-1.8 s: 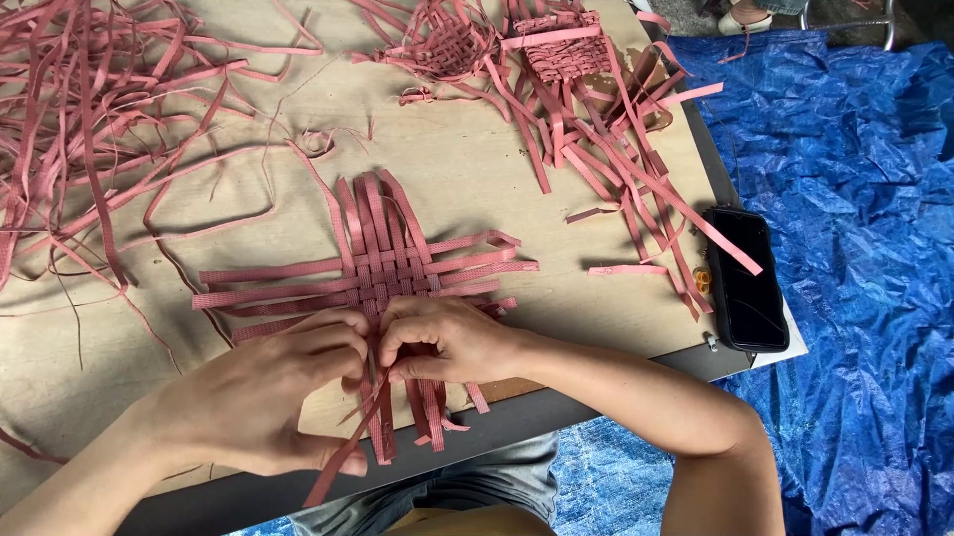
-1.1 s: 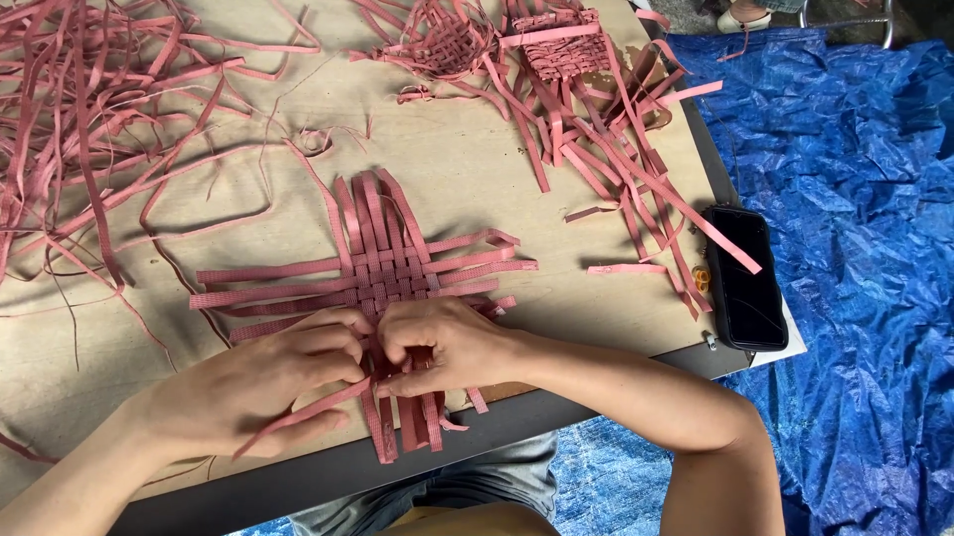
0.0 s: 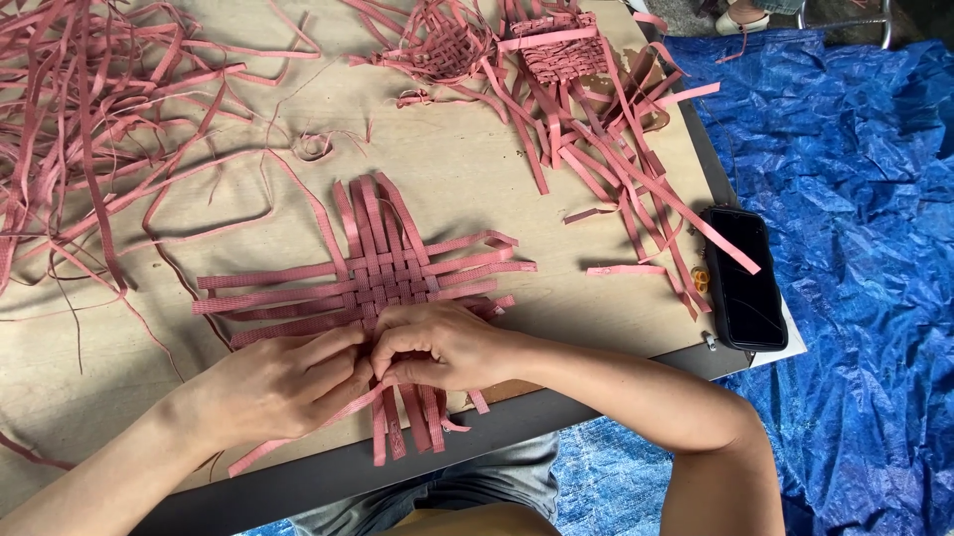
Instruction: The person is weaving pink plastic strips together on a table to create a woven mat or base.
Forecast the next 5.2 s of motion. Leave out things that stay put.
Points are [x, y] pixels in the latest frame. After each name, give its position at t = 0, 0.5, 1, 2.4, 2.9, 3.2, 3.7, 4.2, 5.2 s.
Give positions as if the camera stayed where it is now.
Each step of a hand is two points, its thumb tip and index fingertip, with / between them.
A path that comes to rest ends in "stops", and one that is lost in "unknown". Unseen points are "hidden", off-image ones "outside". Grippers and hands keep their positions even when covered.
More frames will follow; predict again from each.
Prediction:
left hand: [356, 370]/[370, 361] [362, 380]/[372, 362] [371, 397]/[358, 373] [352, 370]/[336, 366] [351, 393]/[326, 283] [349, 375]/[320, 294] [348, 372]/[354, 244] [342, 377]/[338, 305] [362, 370]/[347, 299]
right hand: [386, 373]/[379, 375] [393, 356]/[386, 357] [440, 328]/[446, 323] [475, 339]/[483, 337] [466, 322]/[451, 295] [461, 326]/[464, 312] [452, 332]/[441, 296] [452, 334]/[445, 295] [451, 301]/[454, 281]

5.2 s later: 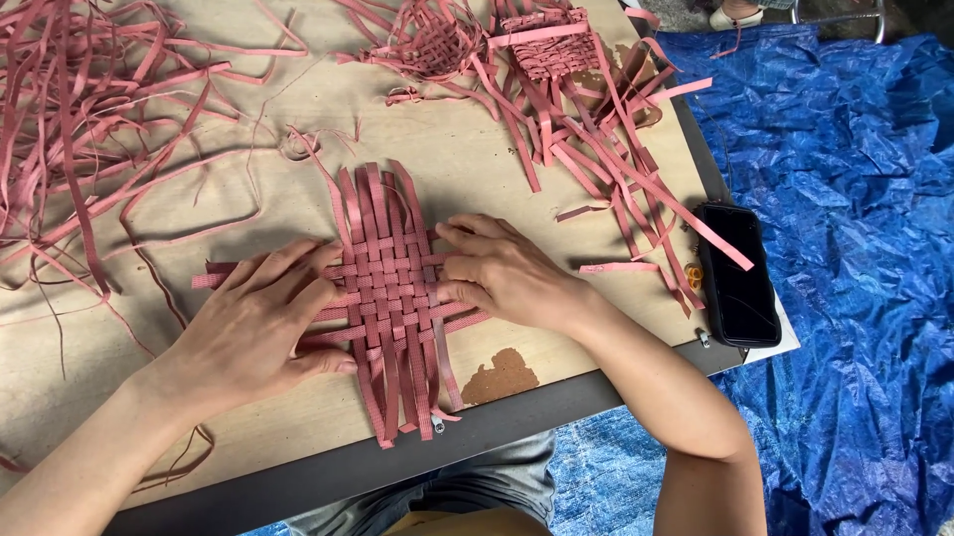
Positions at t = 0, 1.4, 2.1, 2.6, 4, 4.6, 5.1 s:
left hand: [351, 369]/[335, 297] [353, 366]/[341, 302] [349, 356]/[330, 336] [344, 336]/[337, 329] [354, 353]/[337, 346] [348, 338]/[387, 325] [341, 342]/[384, 326]
right hand: [440, 297]/[443, 277] [454, 341]/[451, 304] [457, 334]/[466, 319] [447, 316]/[463, 308] [436, 345]/[448, 304] [425, 330]/[444, 310] [426, 329]/[448, 307]

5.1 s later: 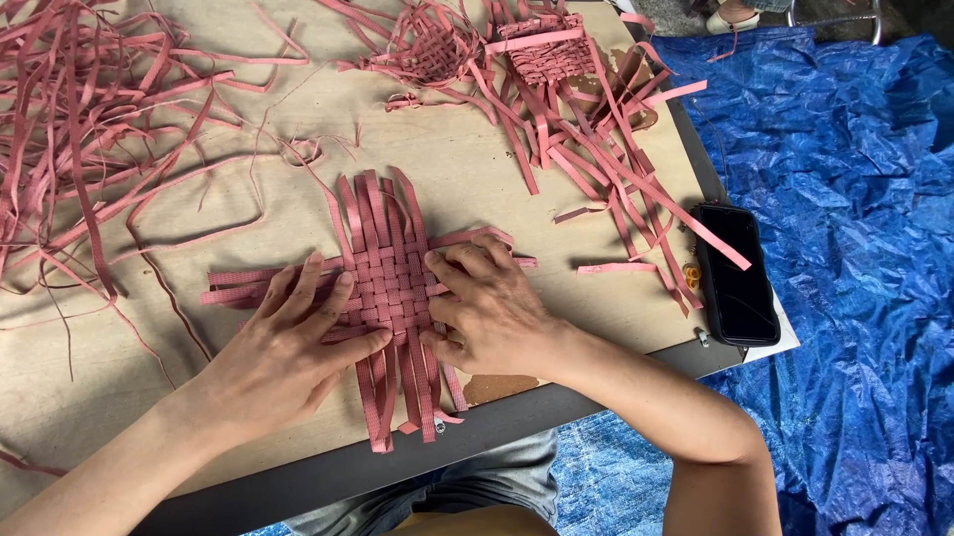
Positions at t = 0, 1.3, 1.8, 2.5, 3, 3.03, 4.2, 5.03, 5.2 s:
left hand: [340, 353]/[383, 337] [346, 358]/[344, 304] [340, 360]/[355, 292] [343, 361]/[339, 298] [351, 420]/[374, 302] [356, 408]/[379, 300] [343, 355]/[344, 346] [347, 348]/[364, 346] [311, 352]/[394, 344]
right hand: [425, 339]/[447, 317] [426, 341]/[437, 293] [424, 348]/[433, 294] [427, 347]/[428, 300] [427, 343]/[411, 300] [428, 343]/[414, 300] [429, 354]/[420, 311] [433, 352]/[428, 308] [436, 359]/[430, 306]

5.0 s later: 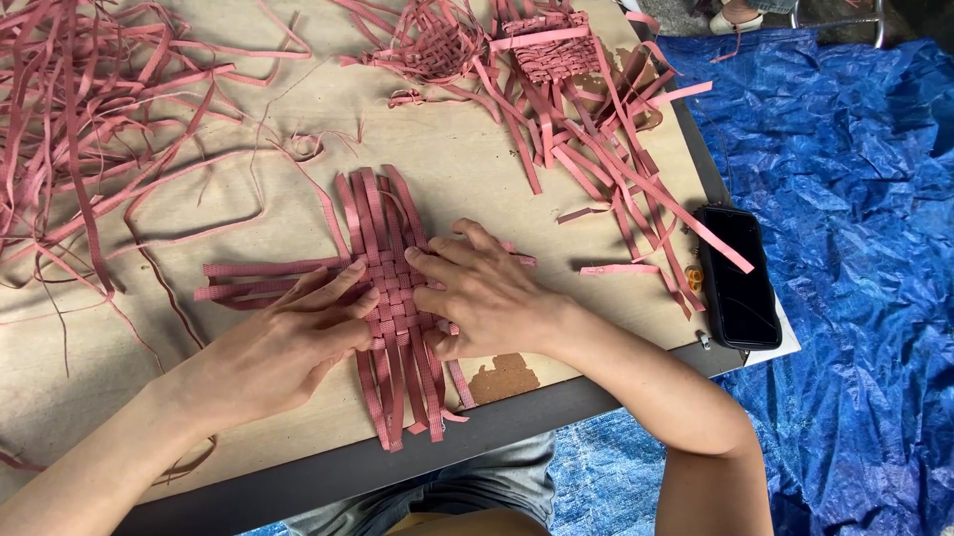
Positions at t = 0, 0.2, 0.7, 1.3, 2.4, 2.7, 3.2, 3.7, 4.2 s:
left hand: [348, 345]/[365, 343] [312, 348]/[396, 341] [312, 353]/[401, 350] [367, 360]/[399, 343] [392, 367]/[431, 328] stops
right hand: [435, 349]/[430, 305] [437, 356]/[432, 303] [430, 337]/[436, 299] [439, 336]/[440, 294] [478, 317]/[464, 302] [488, 305]/[478, 312] [495, 301]/[466, 295] [493, 291]/[482, 303] [493, 308]/[489, 312]

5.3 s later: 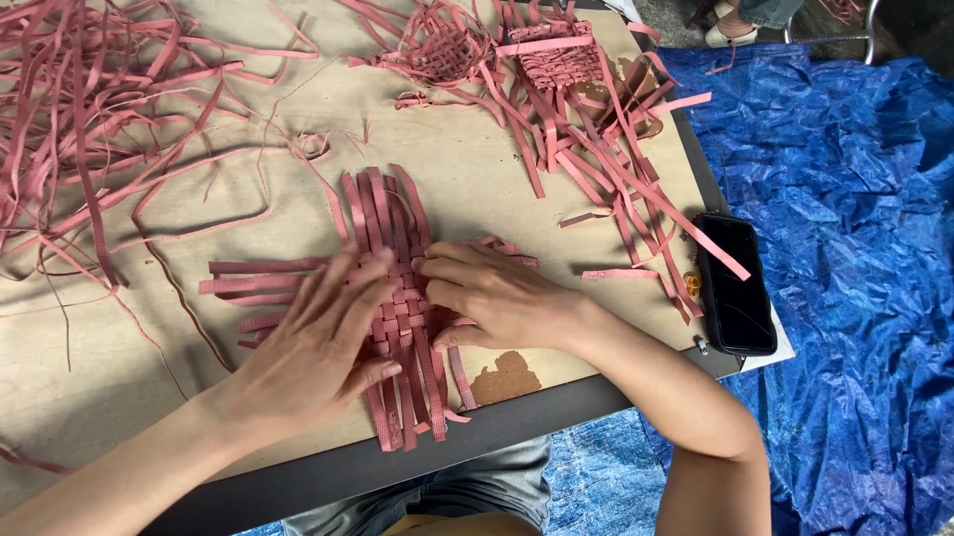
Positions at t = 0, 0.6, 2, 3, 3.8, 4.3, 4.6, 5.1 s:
left hand: [398, 369]/[395, 276] [368, 396]/[353, 270] [345, 348]/[328, 341] [343, 339]/[334, 319] [384, 347]/[372, 317] [368, 335]/[366, 337] [378, 339]/[413, 312] [414, 352]/[407, 315]
right hand: [431, 352]/[441, 304] [457, 329]/[426, 302] [458, 336]/[457, 324] [422, 315]/[430, 312] [426, 329]/[446, 322] [434, 314]/[442, 315] [432, 319]/[444, 302] [432, 294]/[439, 284]

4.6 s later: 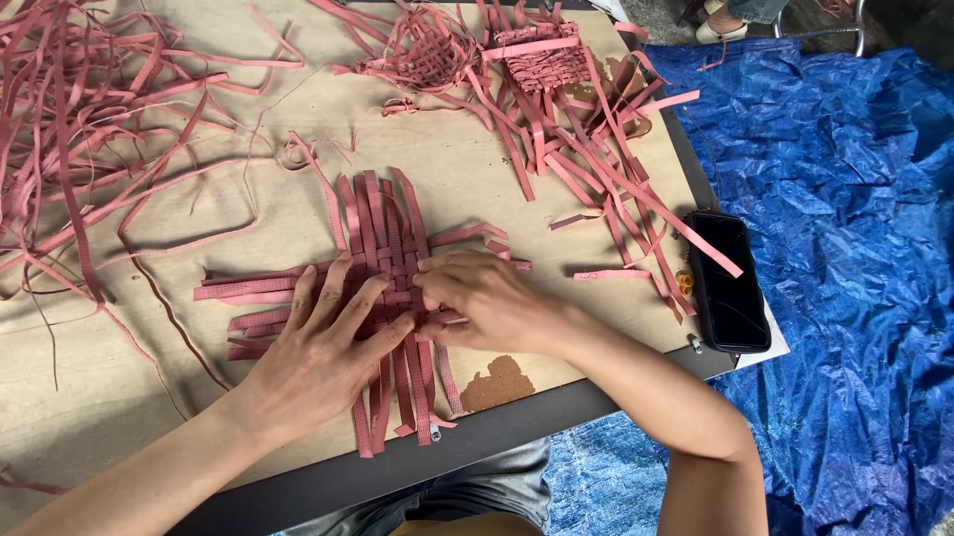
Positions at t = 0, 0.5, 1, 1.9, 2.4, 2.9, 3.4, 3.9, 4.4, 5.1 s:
left hand: [372, 347]/[406, 319] [408, 360]/[400, 322] [412, 360]/[403, 314] [416, 361]/[356, 268] [417, 363]/[359, 270] [418, 360]/[355, 265] [417, 362]/[399, 270] [413, 363]/[397, 283] [414, 371]/[401, 275] [413, 372]/[424, 292]
right hand: [426, 326]/[437, 308] [425, 301]/[432, 290] [448, 284]/[425, 281] [439, 291]/[430, 268] [436, 291]/[433, 277] [441, 290]/[412, 264] [436, 292]/[411, 253] [437, 294]/[419, 252] [439, 285]/[427, 245] [452, 331]/[439, 300]

